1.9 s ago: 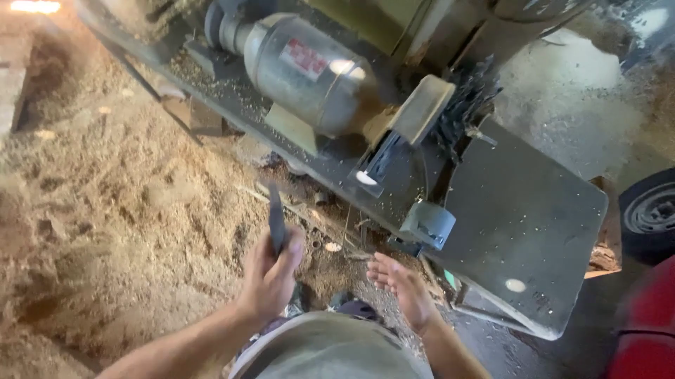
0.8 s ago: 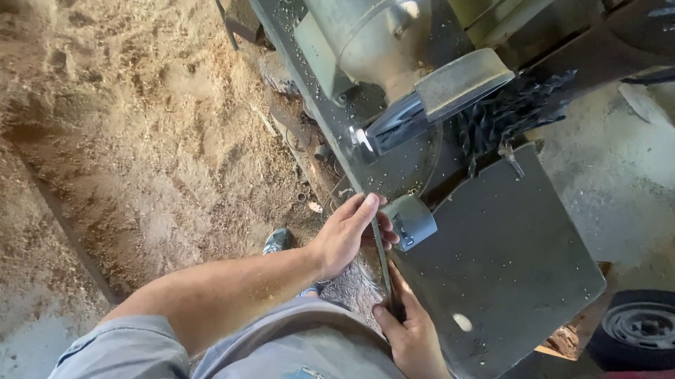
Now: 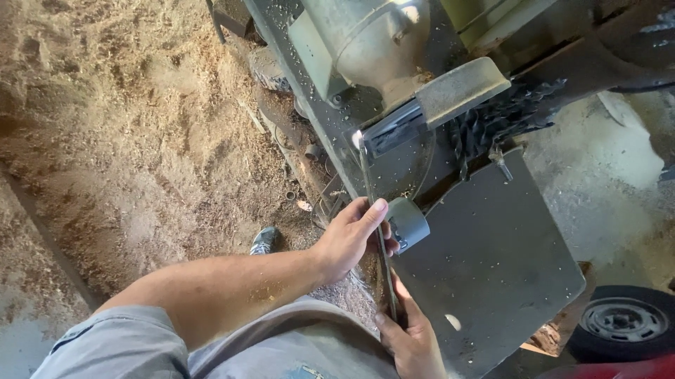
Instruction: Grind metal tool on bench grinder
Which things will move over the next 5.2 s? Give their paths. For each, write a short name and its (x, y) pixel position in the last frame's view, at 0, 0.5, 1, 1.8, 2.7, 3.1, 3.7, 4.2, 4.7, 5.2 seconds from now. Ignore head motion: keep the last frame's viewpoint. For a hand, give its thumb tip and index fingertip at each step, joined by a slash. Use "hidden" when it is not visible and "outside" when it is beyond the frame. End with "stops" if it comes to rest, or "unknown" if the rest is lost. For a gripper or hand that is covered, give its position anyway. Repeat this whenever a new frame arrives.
dark metal file: (381, 242) (380, 239) (380, 237) (381, 236) (382, 238) (384, 241) (383, 243) (382, 240) (378, 252) (379, 258)
left hand: (381, 200)/(383, 216) (384, 200)/(385, 214) (384, 202)/(389, 211) (385, 203)/(388, 215) (388, 207)/(387, 221) (391, 212)/(395, 216) (388, 209)/(388, 231) (387, 209)/(388, 220) (387, 253)/(412, 231) (380, 271)/(412, 252)
right hand: (378, 311)/(387, 272) (380, 312)/(388, 274) (382, 314)/(389, 274) (384, 310)/(390, 273) (385, 315)/(393, 275) (383, 317)/(390, 278) (383, 318)/(388, 278) (385, 314)/(389, 277) (390, 316)/(411, 291) (395, 316)/(416, 301)

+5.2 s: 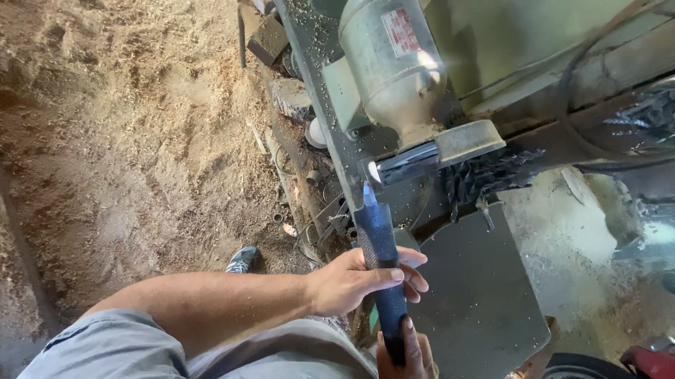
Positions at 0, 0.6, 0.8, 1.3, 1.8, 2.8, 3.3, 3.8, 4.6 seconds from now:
dark metal file: (385, 273) (381, 263) (382, 261) (385, 257) (385, 257) (384, 259) (384, 258) (384, 258) (386, 283)
left hand: (399, 274)/(424, 263) (381, 238)/(388, 233) (384, 230)/(390, 242) (390, 225)/(392, 240) (392, 226)/(390, 248) (392, 231)/(397, 235) (392, 229)/(398, 238) (392, 229)/(391, 245) (395, 283)/(418, 263)
right hand: (384, 336)/(409, 320) (373, 341)/(384, 302) (374, 334)/(383, 297) (380, 331)/(388, 293) (379, 331)/(385, 292) (380, 331)/(384, 296) (378, 333)/(386, 295) (380, 334)/(385, 294) (386, 354)/(409, 324)

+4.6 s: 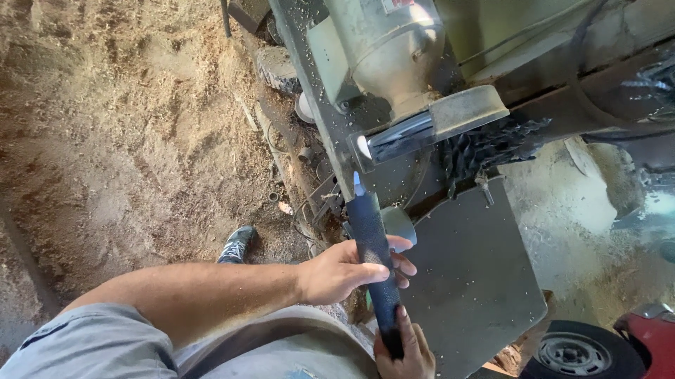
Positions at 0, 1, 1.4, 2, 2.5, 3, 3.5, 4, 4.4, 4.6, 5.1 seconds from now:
dark metal file: (378, 267) (372, 245) (372, 241) (374, 242) (374, 243) (371, 239) (373, 241) (380, 260) (386, 273) (389, 281) (367, 251)
left hand: (385, 271)/(410, 247) (373, 217)/(377, 233) (378, 210)/(367, 201) (380, 217)/(384, 217) (380, 217)/(385, 222) (378, 210)/(384, 209) (380, 213)/(388, 221) (388, 261)/(405, 234) (398, 277)/(426, 261) (402, 291)/(434, 273) (360, 285)/(347, 299)
right hand: (379, 336)/(403, 307) (364, 320)/(373, 276) (366, 319)/(376, 277) (366, 318)/(375, 279) (369, 319)/(376, 278) (364, 315)/(373, 273) (367, 319)/(377, 278) (372, 336)/(398, 303) (377, 335)/(412, 320) (374, 342)/(416, 322) (352, 316)/(364, 282)

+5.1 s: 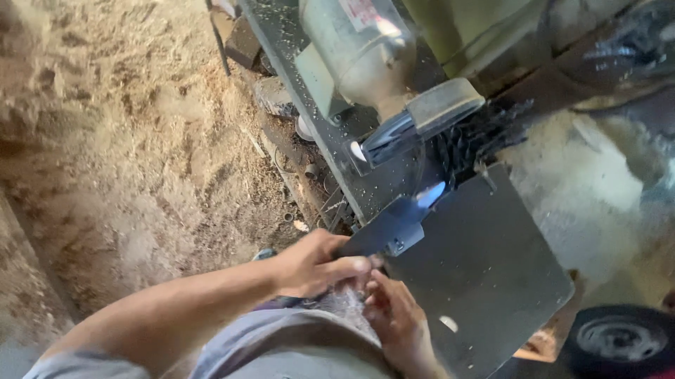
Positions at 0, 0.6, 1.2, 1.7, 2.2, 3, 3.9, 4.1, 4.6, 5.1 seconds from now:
dark metal file: (369, 239) (300, 223) (292, 189) (304, 194) (308, 194) (313, 188) (313, 185) (311, 185) (310, 190) (331, 207)
left hand: (366, 269)/(358, 284) (279, 238)/(275, 252) (269, 206)/(259, 229) (283, 219)/(277, 240) (289, 219)/(285, 238) (292, 211)/(285, 234) (293, 206)/(285, 228) (293, 208)/(284, 230) (293, 217)/(284, 239) (324, 231)/(323, 256)
right hand: (370, 307)/(377, 274) (328, 204)/(312, 217) (321, 168)/(317, 176) (325, 164)/(324, 177) (329, 163)/(327, 178) (337, 161)/(331, 176) (340, 159)/(331, 180) (335, 156)/(329, 178) (331, 164)/(326, 181) (348, 175)/(340, 194)

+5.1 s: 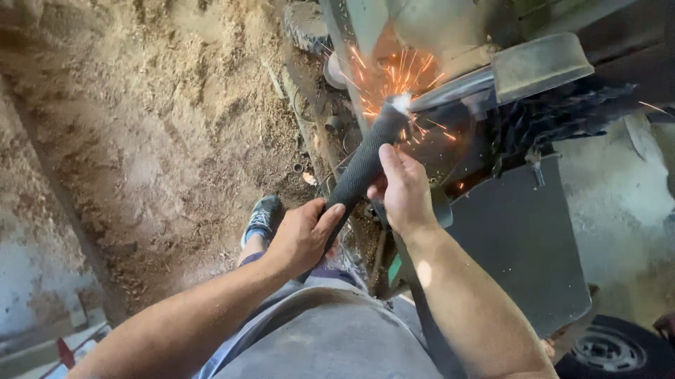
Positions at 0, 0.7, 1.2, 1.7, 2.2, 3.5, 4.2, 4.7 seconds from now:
dark metal file: (355, 178) (360, 196) (361, 198) (359, 198) (356, 199) (333, 246) (342, 307) (281, 220)
left hand: (342, 206)/(335, 234) (356, 221)/(350, 247) (354, 224)/(350, 247) (347, 225)/(343, 247) (345, 228)/(341, 250) (314, 273)/(306, 285) (310, 350)/(302, 335) (218, 242)/(193, 220)
right hand: (384, 143)/(368, 164) (387, 157)/(380, 180) (379, 160)/(376, 182) (375, 165)/(375, 184) (374, 170)/(373, 187) (354, 231)/(356, 237) (370, 325)/(359, 295) (322, 232)/(310, 214)

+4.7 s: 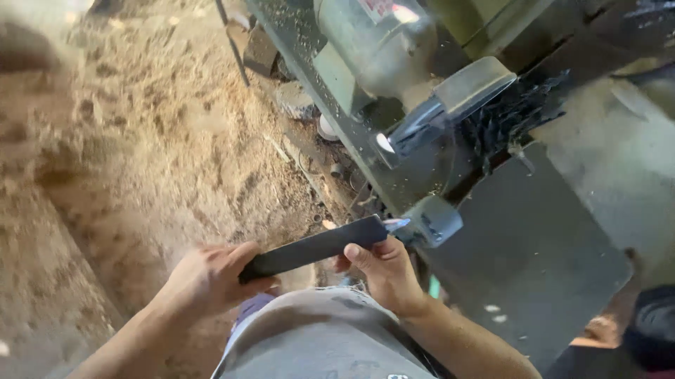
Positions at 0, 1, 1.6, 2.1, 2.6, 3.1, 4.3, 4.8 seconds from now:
dark metal file: (314, 248) (286, 104) (317, 89) (325, 91) (323, 92) stops
left hand: (270, 281)/(248, 267) (247, 100)/(237, 87) (285, 69)/(275, 60) (291, 76)/(279, 66) (288, 82)/(278, 70) (284, 88)/(289, 81) (278, 85)/(280, 79) (276, 88)/(271, 79)
right hand: (348, 247)/(336, 238) (318, 123)/(310, 126) (345, 118)/(350, 116) (351, 114)/(348, 113) (353, 111)/(353, 109) (347, 102)/(346, 104) (344, 102)/(347, 104) (343, 102)/(342, 105)

